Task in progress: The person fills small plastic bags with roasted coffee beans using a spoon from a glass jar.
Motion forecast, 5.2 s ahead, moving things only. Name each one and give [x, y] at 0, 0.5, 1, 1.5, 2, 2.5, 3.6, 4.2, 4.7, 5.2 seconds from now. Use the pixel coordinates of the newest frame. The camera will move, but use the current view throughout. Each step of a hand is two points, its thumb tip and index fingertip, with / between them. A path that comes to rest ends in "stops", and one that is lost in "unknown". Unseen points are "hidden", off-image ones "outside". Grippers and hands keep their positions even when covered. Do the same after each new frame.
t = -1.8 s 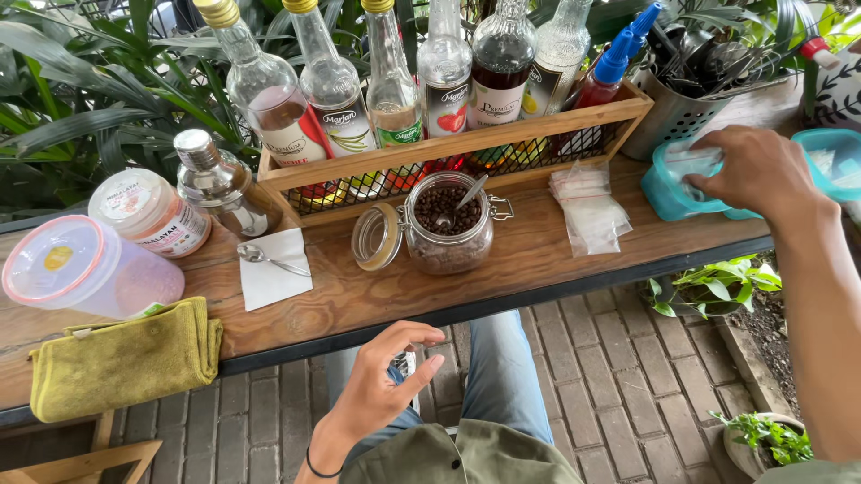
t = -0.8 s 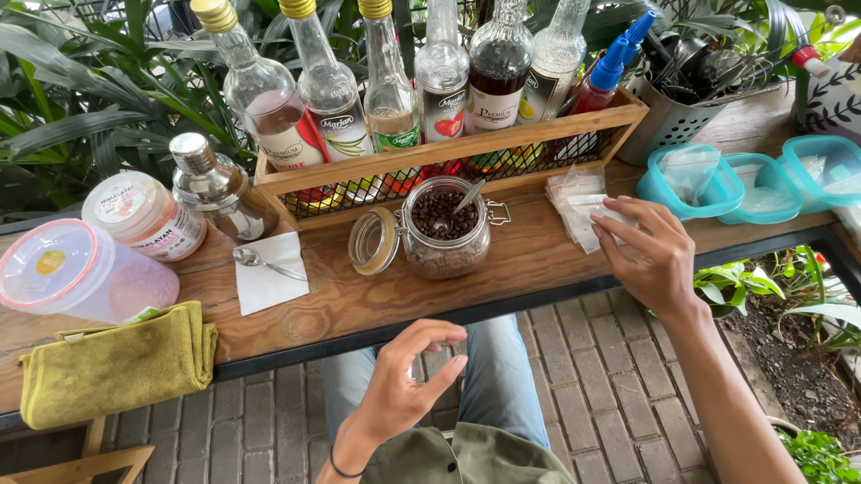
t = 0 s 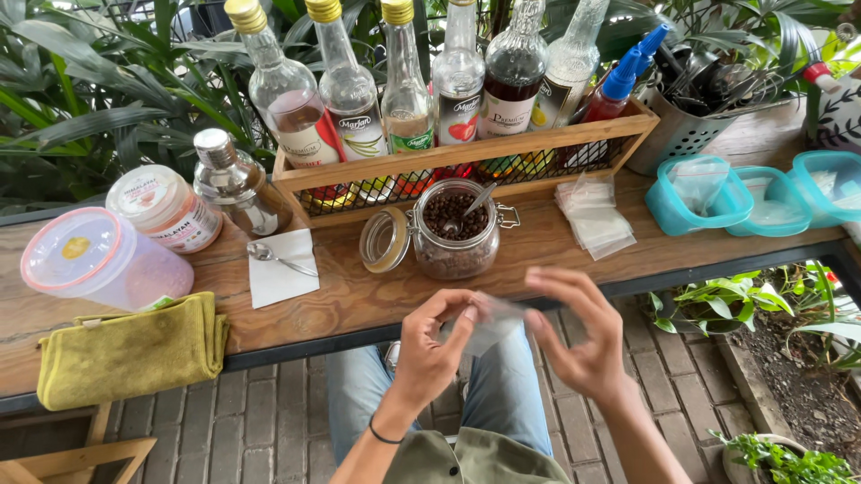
small clear zip bag: [490, 323] [467, 356] [447, 349] [436, 341] [446, 338] [464, 353] [444, 344] [427, 334] [446, 338] [442, 337]
left hand: [474, 309]/[485, 308] [463, 331]/[468, 326] [445, 342]/[438, 315] [451, 342]/[449, 345] [457, 340]/[459, 346] [462, 350]/[468, 347] [449, 346]/[449, 349] [452, 335]/[454, 340] [459, 344]/[459, 347] [470, 344]/[454, 294]
right hand: [530, 313]/[529, 282] [487, 343]/[475, 335] [471, 338]/[469, 334] [453, 351]/[450, 346] [461, 352]/[452, 351] [465, 352]/[463, 370] [458, 344]/[459, 333] [460, 342]/[449, 336] [466, 326]/[458, 319] [453, 325]/[450, 322]

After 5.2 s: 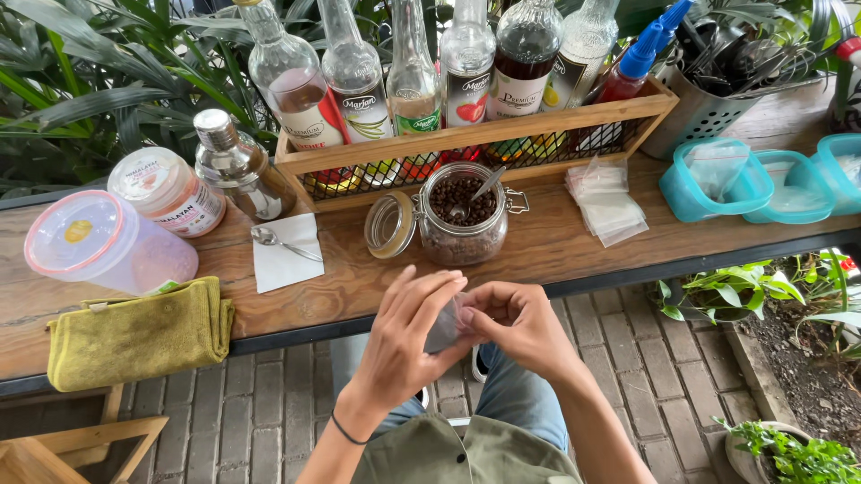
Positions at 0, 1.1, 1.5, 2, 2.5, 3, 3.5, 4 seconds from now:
small clear zip bag: [448, 325] [445, 334] [438, 323] [436, 309] [432, 304] [424, 315] [431, 349] [421, 345]
metal scooping spoon: [479, 192] [479, 192] [479, 192] [479, 192] [479, 192] [481, 193] [496, 190] [480, 209]
left hand: [477, 334]/[461, 283] [446, 291]/[454, 290] [431, 281]/[442, 281] [464, 320]/[433, 262] [463, 311]/[437, 271] [456, 327]/[427, 284] [462, 364]/[436, 318] [452, 359]/[424, 313]
right hand: [460, 314]/[457, 311] [467, 317]/[467, 293] [465, 323]/[461, 313] [463, 304]/[467, 322] [465, 296]/[452, 296] [483, 177]/[485, 166] [479, 174]/[477, 170] [465, 197]/[469, 205]

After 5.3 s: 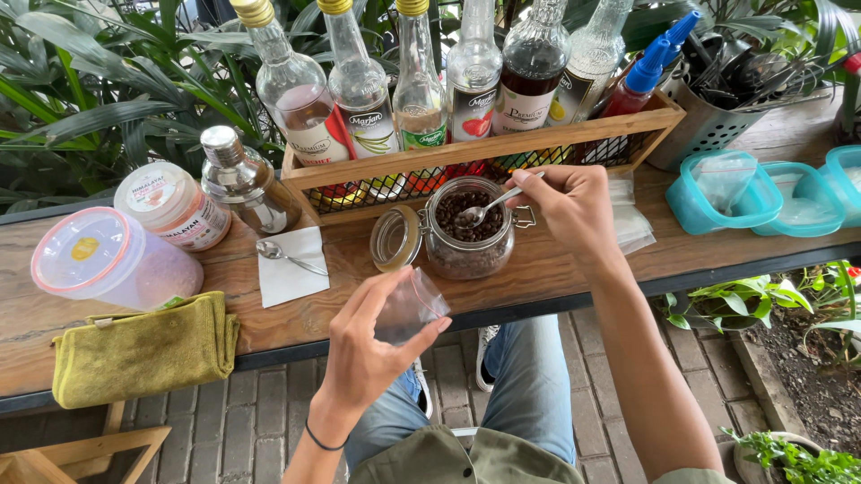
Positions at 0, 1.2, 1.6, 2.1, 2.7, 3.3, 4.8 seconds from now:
small clear zip bag: [410, 308] [459, 207] [426, 210] [399, 257] [408, 244] [471, 207] [389, 240]
metal scooping spoon: [500, 199] [502, 207] [526, 170] [475, 223] [498, 195] [525, 177] [489, 206]
left hand: [444, 320]/[411, 272] [492, 228]/[472, 170] [459, 226]/[429, 169] [427, 277]/[395, 225] [442, 260]/[411, 206] [500, 227]/[480, 165] [428, 251]/[395, 198]
right hand: [515, 172]/[505, 187] [487, 195]/[479, 195] [560, 145]/[548, 151] [479, 206]/[472, 215] [516, 173]/[506, 177] [536, 158]/[524, 162] [501, 184]/[494, 188]

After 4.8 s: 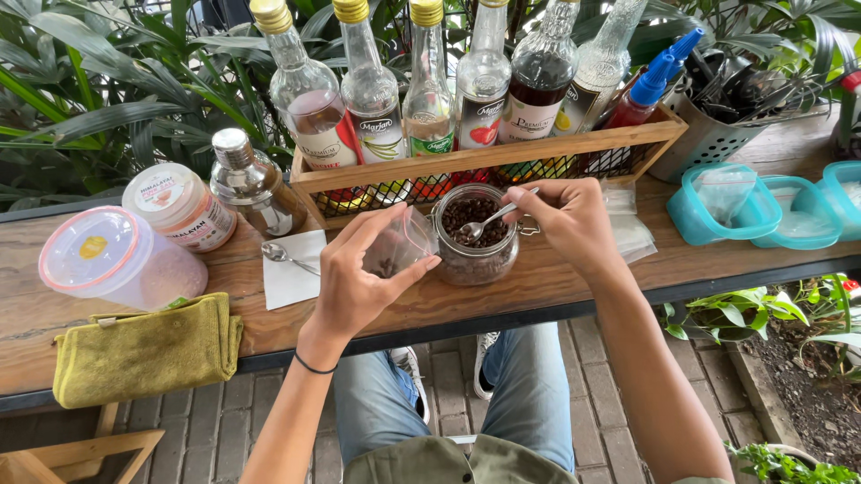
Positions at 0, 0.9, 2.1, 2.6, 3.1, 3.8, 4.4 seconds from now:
small clear zip bag: [400, 245] [475, 213] [421, 235] [411, 248] [417, 242] [457, 222] [470, 216]
metal scooping spoon: [498, 214] [533, 182] [522, 193] [523, 217] [494, 227] [531, 183] [505, 202]
left hand: [437, 257]/[407, 204] [503, 232]/[484, 172] [455, 250]/[425, 196] [448, 260]/[417, 210] [453, 257]/[422, 206] [483, 244]/[458, 185] [496, 234]/[474, 177]
right hand: [510, 193]/[502, 196] [555, 162]/[544, 162] [547, 175]/[540, 178] [505, 206]/[499, 215] [503, 202]/[495, 209] [558, 157]/[548, 159] [510, 185]/[503, 191]

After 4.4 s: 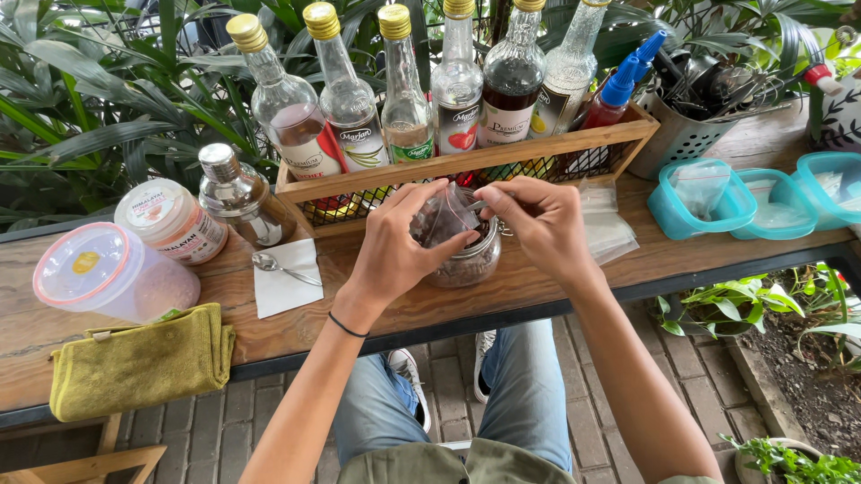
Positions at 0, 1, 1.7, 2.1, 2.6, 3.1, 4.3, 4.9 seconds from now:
small clear zip bag: [445, 219] [394, 243] [402, 239] [409, 235] [439, 222] [448, 216] [389, 248] [405, 234]
metal scooping spoon: [478, 204] [495, 225] [467, 219] [486, 200] [499, 184] [479, 201] [475, 233] [486, 202]
left hand: [471, 235]/[448, 181] [428, 256]/[395, 207] [436, 250]/[405, 198] [441, 250]/[412, 198] [469, 242]/[440, 185] [478, 235]/[454, 181] [425, 260]/[393, 213] [439, 250]/[410, 198]
right hand: [482, 188]/[475, 194] [472, 211]/[469, 211] [480, 192]/[473, 197] [511, 171]/[503, 174] [522, 155]/[513, 157] [481, 192]/[474, 198] [462, 221]/[454, 230] [505, 178]/[499, 183]

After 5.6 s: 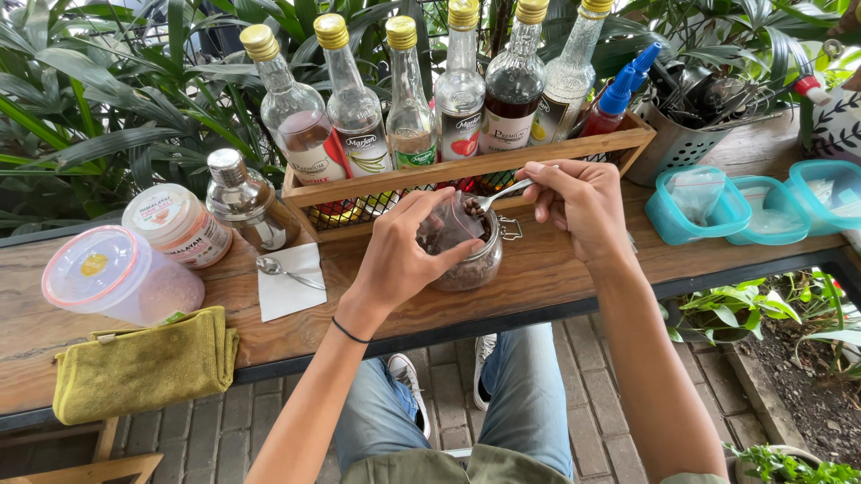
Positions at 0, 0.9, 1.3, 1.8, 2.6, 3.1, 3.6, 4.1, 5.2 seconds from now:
small clear zip bag: [449, 225] [437, 217] [410, 228] [401, 251] [428, 272] [459, 284] [455, 284] [466, 290] [445, 282]
metal scooping spoon: [509, 191] [480, 201] [504, 184] [491, 209] hidden hidden hidden hidden hidden
left hand: [476, 245]/[455, 193] [468, 233]/[445, 185] [439, 225]/[414, 185] [428, 253]/[401, 214] [458, 279]/[426, 240] [445, 274]/[447, 262] [449, 271]/[450, 266] [455, 281]/[454, 275] [441, 273]/[439, 270]
right hand: [529, 167]/[522, 169] [488, 185]/[481, 189] [527, 163]/[518, 165] [483, 201]/[479, 199] [444, 271]/[444, 265] [467, 270]/[461, 268] [459, 274]/[457, 270] [466, 283]/[464, 282] [459, 273]/[454, 271]

